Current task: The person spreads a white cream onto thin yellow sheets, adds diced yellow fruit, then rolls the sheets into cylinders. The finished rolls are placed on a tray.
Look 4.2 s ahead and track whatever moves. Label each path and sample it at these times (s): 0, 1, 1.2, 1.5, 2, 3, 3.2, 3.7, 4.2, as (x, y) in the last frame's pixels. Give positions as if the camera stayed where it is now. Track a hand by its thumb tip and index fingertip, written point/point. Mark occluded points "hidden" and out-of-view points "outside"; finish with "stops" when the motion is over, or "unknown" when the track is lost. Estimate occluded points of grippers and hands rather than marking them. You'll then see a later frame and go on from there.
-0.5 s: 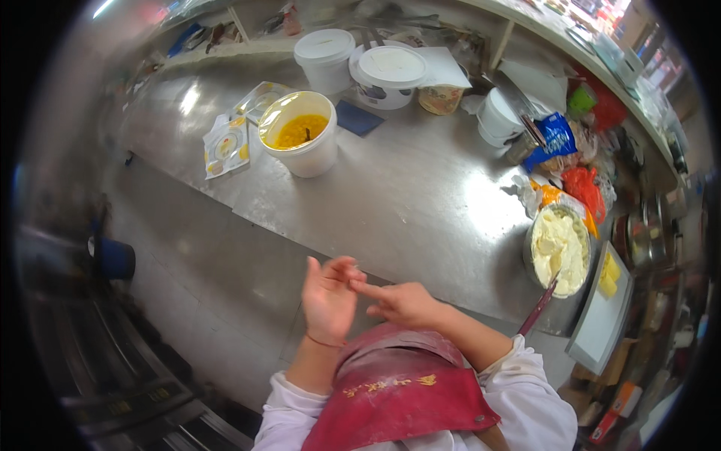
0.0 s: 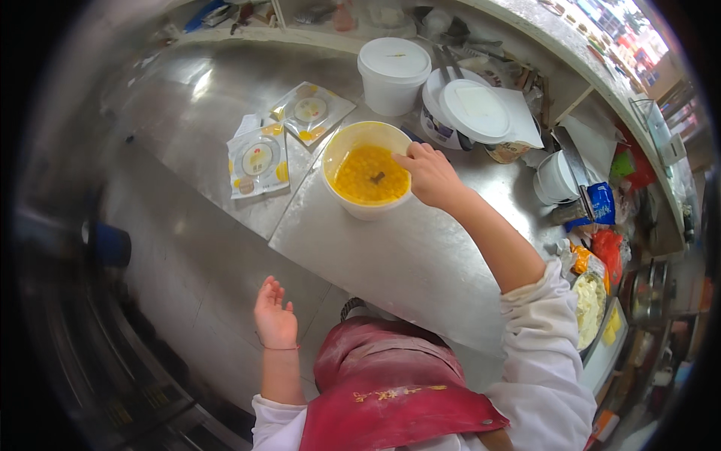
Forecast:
small piece of yellow fruit: hidden (430, 154) (545, 213) (631, 348) hidden hidden hidden hidden hidden
left hand: (264, 286)/(267, 275) (253, 208)/(253, 197) (285, 198)/(285, 180) (393, 215)/(395, 194) (484, 314)/(485, 297) (503, 332)/(498, 310) (504, 331)/(499, 309) (503, 332)/(498, 310) (317, 235)/(315, 234)
right hand: (413, 175)/(396, 161) (439, 182)/(428, 156) (545, 248)/(551, 218) (617, 357)/(629, 344) (605, 333)/(610, 322) (594, 347)/(602, 335) (592, 347)/(600, 335) (611, 349)/(626, 341) (587, 272)/(605, 239)

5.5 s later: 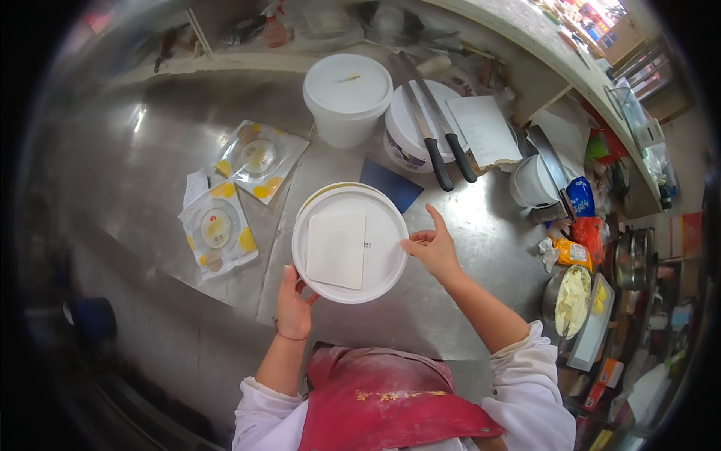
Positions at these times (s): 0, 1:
white bucket of diced yellow fruit: (348, 240) (356, 75)
round white bucket lid: (350, 245) (363, 39)
left hand: (294, 266)/(304, 257) (310, 48)/(310, 51)
right hand: (404, 241)/(430, 207) (421, 42)/(451, 42)

